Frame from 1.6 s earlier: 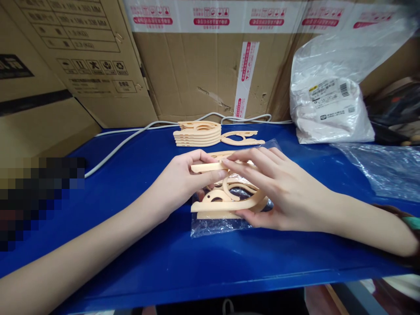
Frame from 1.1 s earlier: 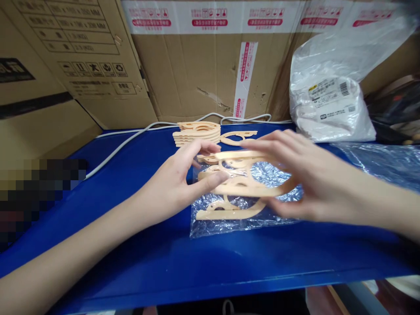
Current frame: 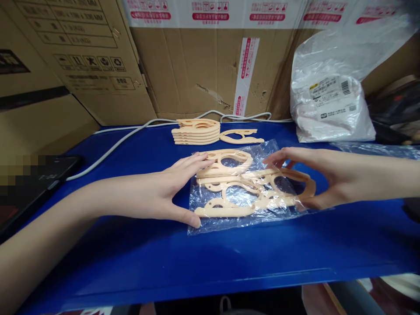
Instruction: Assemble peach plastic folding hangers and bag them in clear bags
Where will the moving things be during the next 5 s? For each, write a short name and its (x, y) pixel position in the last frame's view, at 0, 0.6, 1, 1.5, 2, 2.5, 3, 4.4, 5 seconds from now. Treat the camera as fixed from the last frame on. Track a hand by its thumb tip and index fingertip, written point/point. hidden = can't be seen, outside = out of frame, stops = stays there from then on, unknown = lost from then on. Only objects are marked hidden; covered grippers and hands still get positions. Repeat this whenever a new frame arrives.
peach folding hanger: (279, 189) (247, 194) (240, 196) (235, 196) (231, 197) stops
peach folding hanger: (241, 136) (241, 136) (241, 136) (241, 136) (241, 136) (241, 136) (241, 136) (250, 126) (237, 181)
left hand: (196, 224)/(209, 156) (189, 217)/(209, 160) unknown
right hand: (294, 202)/(263, 167) (280, 206)/(247, 158) (281, 203)/(248, 163) (276, 197)/(247, 162) (270, 196)/(243, 163) (268, 194)/(241, 162) (271, 158)/(256, 142) (252, 139)/(249, 115) (258, 195)/(230, 150)

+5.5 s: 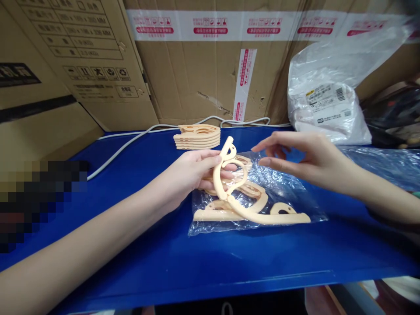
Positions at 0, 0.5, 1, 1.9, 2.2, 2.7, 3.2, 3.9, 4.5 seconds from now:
peach folding hanger: (243, 194) (234, 166) (249, 169) (246, 176) (244, 172) (236, 187) (240, 187) (292, 170) (259, 177)
clear plastic bag of hangers: (253, 194) (253, 194) (253, 194) (253, 194) (253, 194) (253, 194) (253, 194) (249, 193) (244, 193)
left hand: (231, 158)/(238, 160) (213, 150)/(222, 148) (249, 176)/(254, 167) (247, 179)/(238, 163) (245, 175)/(233, 160) (240, 173)/(229, 160) (246, 173)/(231, 155) (209, 211)/(219, 152) (210, 213)/(225, 154)
right hand: (261, 165)/(252, 155) (274, 190)/(246, 159) (253, 188)/(243, 159) (253, 197)/(233, 160) (248, 190)/(238, 148) (242, 206)/(225, 163) (248, 206)/(226, 164) (294, 179)/(272, 155) (272, 197)/(249, 158)

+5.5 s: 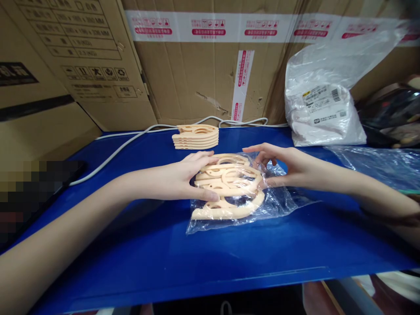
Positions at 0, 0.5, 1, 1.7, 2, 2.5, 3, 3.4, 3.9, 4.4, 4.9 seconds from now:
clear plastic bag of hangers: (241, 192) (245, 192) (250, 189) (237, 186) (236, 184) (234, 178) (264, 164) (262, 159) (259, 152) (230, 136) (229, 134)
stack of peach folding hangers: (196, 137) (196, 137) (196, 137) (196, 137) (196, 137) (196, 137) (198, 136) (199, 135) (197, 137) (183, 151) (183, 149)
left hand: (218, 199)/(225, 156) (221, 199)/(225, 156) (261, 239)/(263, 194) (261, 233)/(273, 218) (265, 241)/(272, 214) (260, 218)/(265, 211) (204, 147)/(203, 108) (204, 147)/(205, 127) (198, 151)/(202, 130) (185, 166)/(191, 143) (184, 164)/(193, 139)
right hand: (260, 185)/(242, 152) (260, 177)/(246, 154) (264, 158)/(255, 142) (259, 185)/(240, 164) (247, 186)/(227, 172) (244, 212)/(221, 177) (275, 174)/(255, 156) (272, 168)/(254, 152) (267, 162)/(253, 147) (233, 141)/(226, 132) (226, 136)/(221, 125)

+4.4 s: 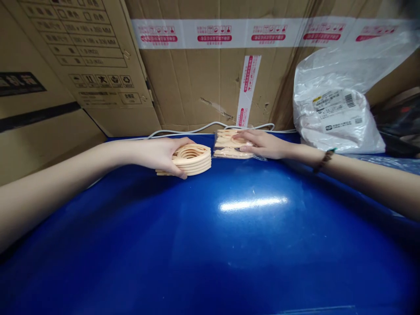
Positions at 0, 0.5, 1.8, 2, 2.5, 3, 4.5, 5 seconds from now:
clear plastic bag: (390, 164) (390, 164) (276, 225) (252, 217) (258, 214) (261, 220) (259, 217) (254, 216)
left hand: (188, 177)/(195, 152) (187, 175)/(197, 147) (224, 204)/(236, 194) (203, 188)/(209, 186) (199, 186)/(204, 184) (196, 186)/(205, 180) (201, 281)/(211, 174) (198, 272)/(210, 173)
right hand: (240, 150)/(232, 139) (232, 145)/(226, 132) outside/(245, 264) (247, 283)/(219, 234) (248, 309)/(207, 263) outside (272, 198)/(287, 211) (266, 239)/(236, 182)

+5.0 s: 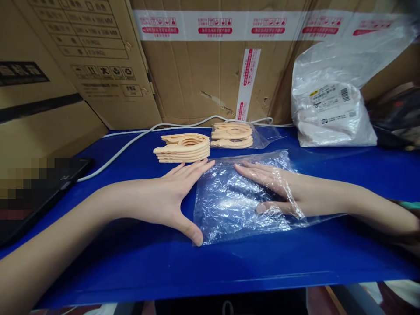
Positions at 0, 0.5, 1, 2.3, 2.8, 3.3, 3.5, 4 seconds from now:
peach folding hanger: hidden hidden (186, 140) (245, 183) (309, 151) (288, 174) (266, 179) (250, 177)
left hand: (200, 242)/(211, 160) (204, 212)/(215, 144) (181, 146)/(179, 131) (244, 210)/(245, 147) (209, 216)/(210, 159) unknown
right hand: (261, 215)/(234, 168) (294, 187)/(268, 174) (283, 173)/(274, 175) (249, 206)/(237, 158) (310, 161)/(295, 132) (297, 185)/(271, 151) (276, 193)/(256, 149) (275, 183)/(261, 141)

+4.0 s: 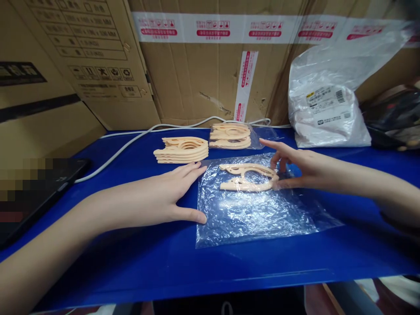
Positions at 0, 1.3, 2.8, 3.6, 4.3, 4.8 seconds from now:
peach folding hanger: (248, 177) (228, 176) stops
peach folding hanger: hidden (187, 145) (207, 155) (246, 178) (283, 200) hidden
right hand: (272, 183)/(258, 141) (257, 178)/(248, 146) (273, 162)/(262, 139) unknown

